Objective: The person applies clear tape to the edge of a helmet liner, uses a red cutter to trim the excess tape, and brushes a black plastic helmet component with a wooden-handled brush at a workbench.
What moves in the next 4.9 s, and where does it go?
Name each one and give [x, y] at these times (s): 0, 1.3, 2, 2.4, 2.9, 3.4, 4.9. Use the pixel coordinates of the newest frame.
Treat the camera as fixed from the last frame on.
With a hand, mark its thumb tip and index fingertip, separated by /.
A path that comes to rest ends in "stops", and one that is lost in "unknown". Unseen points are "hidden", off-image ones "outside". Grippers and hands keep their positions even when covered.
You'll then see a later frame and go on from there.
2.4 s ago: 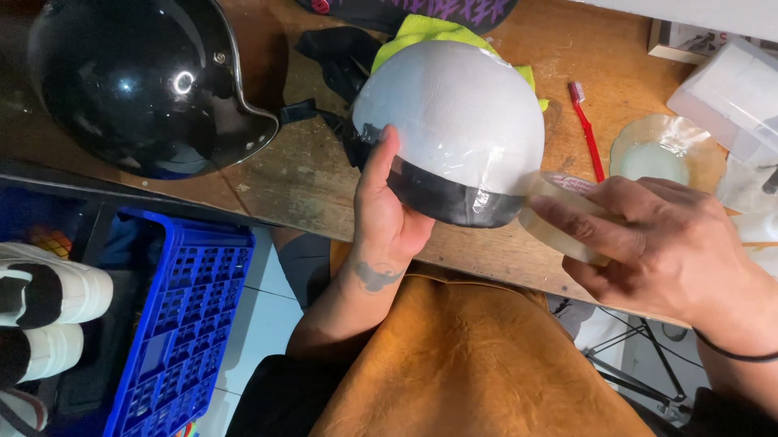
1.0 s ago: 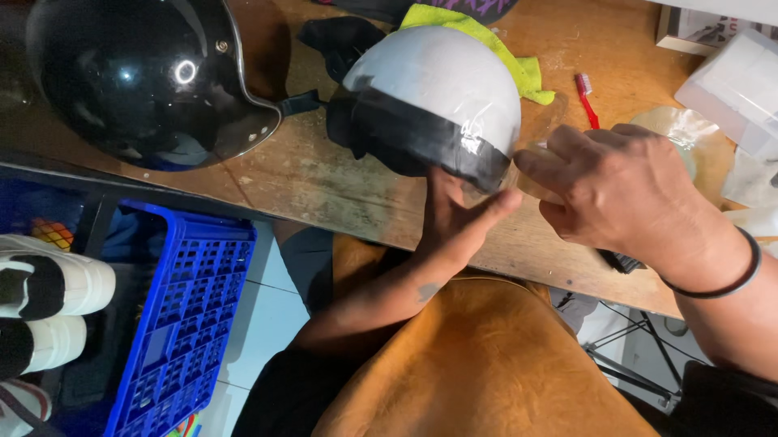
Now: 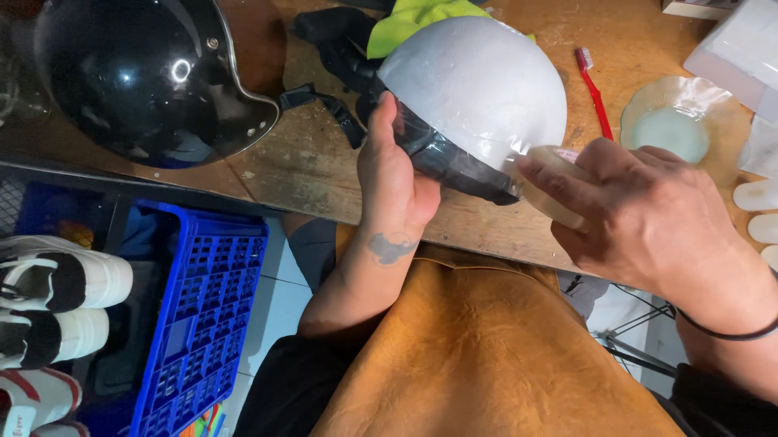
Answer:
white foam helmet liner with black padding: [468, 109] [465, 98] [413, 110] [413, 110] [416, 114] [413, 107] [401, 95]
roll of clear tape: [554, 185] [508, 185] stops
red thread snips: hidden [670, 241] [690, 266] [489, 245] [487, 213] [541, 226] [531, 160]
left hand: [382, 97]/[400, 91] [440, 126]/[412, 88] [390, 113]/[373, 88] [404, 122]/[370, 99] [394, 137]/[366, 111] [389, 118]/[373, 90] [376, 114]/[351, 86]
right hand: [565, 211]/[521, 163] [673, 250]/[678, 244] [680, 272]/[678, 259] [501, 249]/[472, 236] [490, 226]/[476, 219] [547, 244]/[539, 222] [536, 175]/[547, 163]

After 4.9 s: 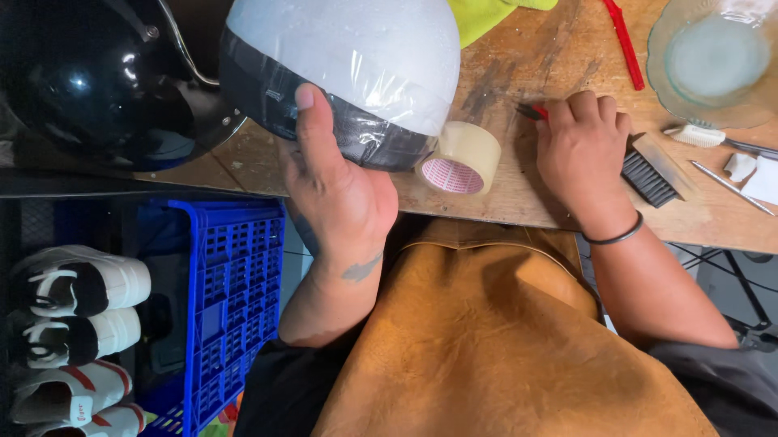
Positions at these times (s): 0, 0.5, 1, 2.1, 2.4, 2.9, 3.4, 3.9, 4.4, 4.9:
white foam helmet liner with black padding: [340, 70] [311, 57] [400, 86] [361, 82] [386, 87] [393, 78] [404, 96] [395, 117] [395, 105] [389, 101]
roll of clear tape: [459, 159] [596, 187] [748, 187] [756, 204] stops
red thread snips: [535, 112] [546, 138] [546, 138] [546, 138] [546, 138] hidden hidden hidden hidden hidden
left hand: [305, 103]/[287, 67] [213, 99]/[214, 29] [290, 83]/[322, 44] [333, 158]/[330, 100] [388, 172]/[364, 136] [425, 183]/[397, 139] [463, 209]/[418, 135] [464, 185]/[457, 127] [461, 197]/[444, 140] [474, 209]/[470, 163]
right hand: [543, 128]/[554, 113] [611, 204]/[608, 202] [735, 206]/[742, 210] [500, 227]/[538, 127] [447, 260]/[419, 189] [468, 148]/[475, 5] [465, 143]/[468, 32] [500, 131]/[476, 78] [482, 167]/[484, 84] [493, 149]/[476, 94]

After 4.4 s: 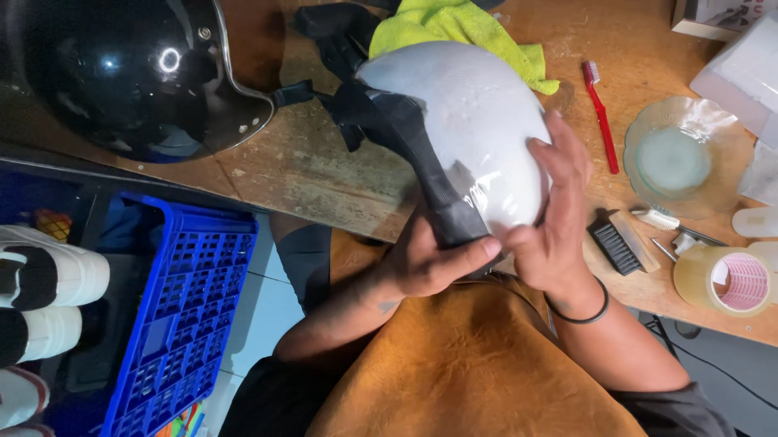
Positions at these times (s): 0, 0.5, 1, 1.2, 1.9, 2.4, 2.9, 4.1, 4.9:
white foam helmet liner with black padding: [450, 146] [440, 141] [446, 117] [450, 116] [457, 129] [453, 140] [454, 136] [446, 135] [442, 145]
left hand: [499, 236]/[489, 183] [499, 249]/[500, 208] [491, 236]/[479, 245] [493, 234]/[480, 232] [491, 231]/[473, 169] [490, 223]/[481, 169] [489, 232]/[485, 190] [494, 230]/[497, 204] [495, 239]/[491, 211]
right hand: [518, 213]/[530, 144] [532, 199]/[520, 150] [494, 202]/[537, 122] [501, 194]/[545, 123] [479, 220]/[521, 131] [506, 198]/[501, 124] [496, 205]/[522, 110] [503, 180]/[513, 95] [484, 219]/[475, 129]

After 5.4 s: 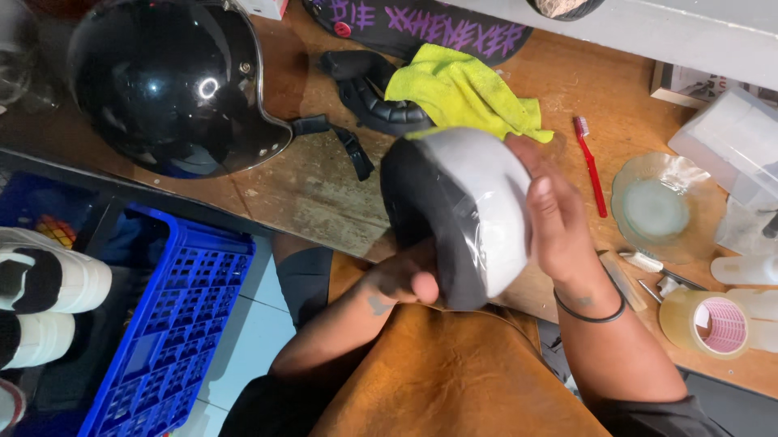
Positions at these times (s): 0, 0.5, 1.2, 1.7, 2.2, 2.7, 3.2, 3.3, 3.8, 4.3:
white foam helmet liner with black padding: [459, 212] [453, 187] [452, 163] [453, 150] [435, 170] [439, 171] [462, 164] [462, 176] [438, 196] [444, 180]
left hand: [482, 248]/[485, 233] [477, 256]/[469, 246] [495, 261]/[473, 268] [491, 274]/[479, 278] [487, 271]/[482, 270] [497, 262]/[492, 256] [502, 254]/[490, 255] [497, 258]/[484, 258] [499, 276]/[483, 271] [504, 280]/[484, 270]
right hand: [550, 177]/[511, 139] [505, 229]/[505, 146] [527, 214]/[515, 145] [534, 224]/[547, 151] [545, 239]/[534, 167] [487, 228]/[525, 140] [519, 227]/[545, 139] [525, 227]/[541, 148] [531, 223]/[512, 167] [521, 233]/[525, 153]

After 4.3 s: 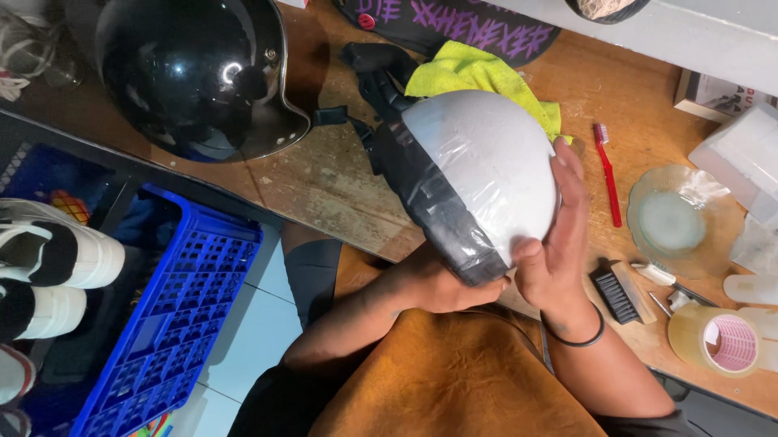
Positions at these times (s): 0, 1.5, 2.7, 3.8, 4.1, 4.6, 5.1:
white foam helmet liner with black padding: [467, 182] [476, 161] [483, 146] [477, 173] [475, 170] [472, 175] [505, 158]
left hand: [520, 286]/[499, 275] [480, 277]/[472, 232] [510, 244]/[511, 241] [416, 202]/[388, 141] [409, 203]/[377, 150] [438, 139]/[436, 90] [430, 138]/[423, 104]
right hand: [544, 240]/[552, 160] [470, 247]/[484, 162] [642, 213]/[604, 139] [481, 175]/[465, 152] [465, 181]/[458, 148] [434, 198]/[419, 165] [447, 174]/[439, 134]

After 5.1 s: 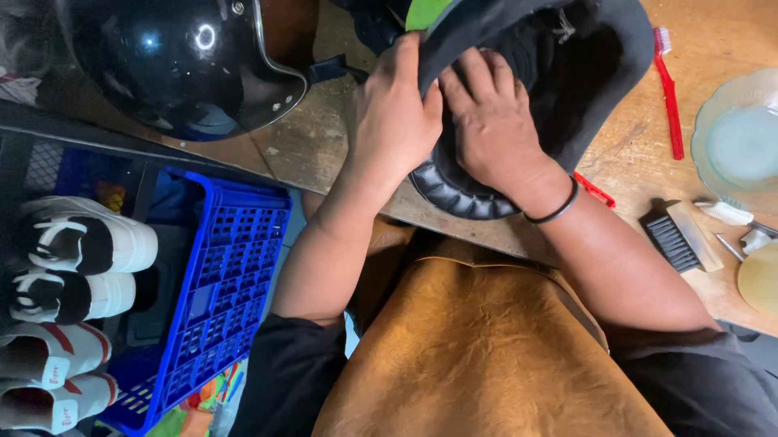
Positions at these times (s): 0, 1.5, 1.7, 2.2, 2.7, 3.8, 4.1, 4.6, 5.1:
white foam helmet liner with black padding: [529, 91] [455, 147] [498, 130] [339, 187] [335, 170] [379, 120] stops
yellow-green cloth: [425, 12] [425, 12] [425, 12] [425, 12] [425, 12] [564, 60] [612, 138] [521, 64] [574, 54]
curved black padded strip: [387, 37] [387, 37] [387, 37] [387, 37] [412, 43] [668, 130] [722, 249] outside [627, 151]
left hand: [428, 82]/[416, 39] [363, 174]/[361, 131] [364, 175]/[352, 135] [280, 179]/[316, 156] [248, 189]/[278, 170] [530, 164]/[509, 122] [579, 83]/[539, 21] [492, 32]/[452, 19] [603, 194]/[623, 153]
right hand: [457, 121]/[444, 73] [556, 145]/[543, 120] [547, 144]/[527, 120] [391, 73]/[391, 62] [430, 65]/[423, 32] [712, 151]/[724, 108] [766, 232]/[754, 176] outside [686, 221]/[707, 183]

